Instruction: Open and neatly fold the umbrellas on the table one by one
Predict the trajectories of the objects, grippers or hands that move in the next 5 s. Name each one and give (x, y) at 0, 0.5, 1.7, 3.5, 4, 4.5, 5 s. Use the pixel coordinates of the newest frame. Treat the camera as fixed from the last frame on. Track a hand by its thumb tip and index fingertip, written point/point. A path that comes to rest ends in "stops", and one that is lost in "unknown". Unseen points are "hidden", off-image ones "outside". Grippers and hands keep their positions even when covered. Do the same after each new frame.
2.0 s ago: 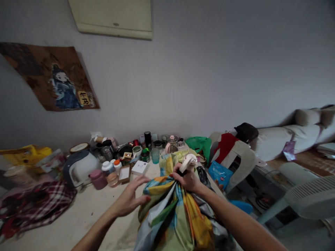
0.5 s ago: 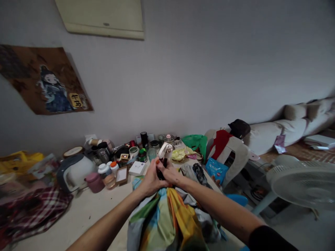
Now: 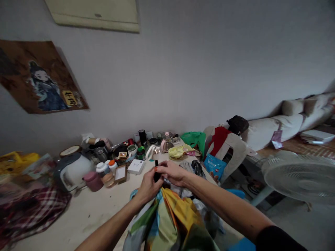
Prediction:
colorful floral folding umbrella: (166, 216) (152, 193) (166, 202) hidden (158, 203) (160, 209) (164, 204)
left hand: (163, 176)/(164, 171) (143, 168)/(142, 171) (140, 178)/(139, 184) unknown
right hand: (154, 169)/(157, 167) (173, 196)/(172, 195) (188, 156)/(184, 153) (190, 164)/(185, 161) (168, 190)/(165, 187) (169, 204)/(172, 208) (186, 167)/(185, 170)

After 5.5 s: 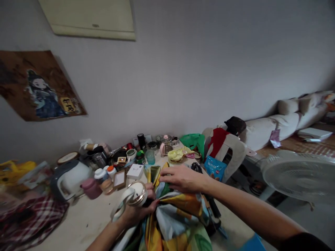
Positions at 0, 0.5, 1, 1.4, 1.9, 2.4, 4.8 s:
left hand: (156, 197)/(153, 205) (156, 198)/(152, 207) (160, 202)/(152, 211) (159, 205)/(152, 213) (153, 199)/(148, 207) (153, 200)/(149, 207) (153, 188)/(149, 194)
right hand: (168, 185)/(159, 184) (169, 185)/(163, 185) (164, 186)/(157, 180) (165, 176)/(160, 173) (169, 180)/(167, 183) (171, 191)/(167, 194) (167, 165)/(163, 162)

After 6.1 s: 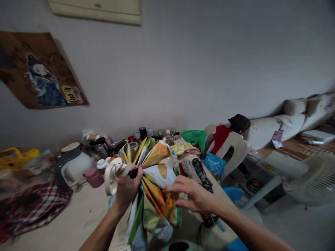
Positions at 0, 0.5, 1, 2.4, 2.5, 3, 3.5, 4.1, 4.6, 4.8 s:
colorful floral folding umbrella: (149, 185) (156, 191) (153, 187) (157, 187) (157, 188) (156, 188) (156, 191) (160, 194) (163, 205) (163, 204)
left hand: (141, 166)/(139, 171) (150, 172)/(148, 179) (143, 168)/(142, 174) (147, 172)/(145, 179) (146, 173)/(144, 180) (142, 174)/(141, 181) (146, 176)/(144, 182) (147, 176)/(145, 182) (151, 179)/(151, 185) (151, 180)/(151, 186)
right hand: (174, 206)/(165, 193) (182, 183)/(173, 184) (184, 194)/(183, 196) (190, 179)/(187, 173) (187, 181)/(187, 168) (195, 188)/(190, 190) (189, 192)/(190, 195) (189, 190)/(183, 191) (187, 214)/(181, 218) (191, 221)/(180, 221)

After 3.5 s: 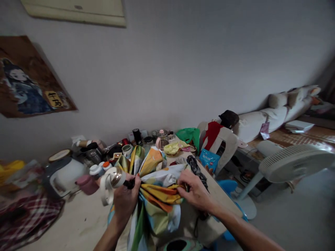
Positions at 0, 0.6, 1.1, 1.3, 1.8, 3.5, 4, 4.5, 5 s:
colorful floral folding umbrella: (149, 190) (153, 192) (156, 202) (156, 202) (160, 205) (168, 206) (163, 203) (162, 203) (158, 196)
left hand: (138, 176)/(137, 182) (139, 176)/(138, 183) (144, 178)/(144, 185) (144, 180)/(144, 186) (151, 184)/(150, 191) (162, 191)/(163, 194) (157, 192)/(156, 197) (151, 188)/(149, 195) (144, 182)/(142, 188)
right hand: (181, 187)/(181, 190) (180, 185)/(175, 187) (177, 207)/(173, 212) (182, 213)/(172, 215) (173, 189)/(168, 182) (173, 168)/(174, 172) (176, 175)/(175, 168) (176, 180)/(164, 179) (173, 178)/(170, 170)

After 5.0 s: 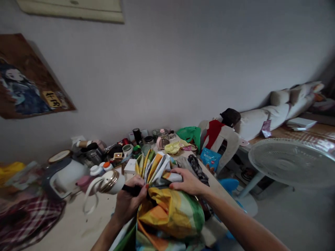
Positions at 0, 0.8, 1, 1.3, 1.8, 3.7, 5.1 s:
colorful floral folding umbrella: (160, 199) (151, 192) (150, 192) (149, 194) (150, 200) (159, 176) hidden
left hand: (145, 184)/(143, 191) (138, 170)/(137, 177) (137, 170)/(136, 176) (141, 169)/(139, 177) (142, 177)/(140, 184) (174, 209)/(178, 202) (122, 191)/(124, 188)
right hand: (175, 180)/(172, 171) (187, 164)/(188, 162) unknown

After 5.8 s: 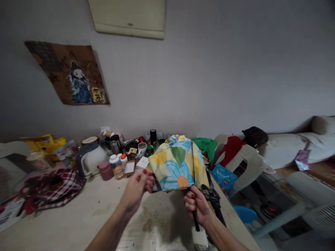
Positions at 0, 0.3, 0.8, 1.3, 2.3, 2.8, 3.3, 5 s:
colorful floral folding umbrella: hidden (177, 166) (175, 164) (176, 166) (183, 164) (155, 176) (155, 171) (152, 180)
left hand: (148, 168)/(149, 172) (154, 174)/(150, 171) (153, 183)/(150, 182) (149, 181)/(145, 182) (178, 199)/(171, 187) unknown

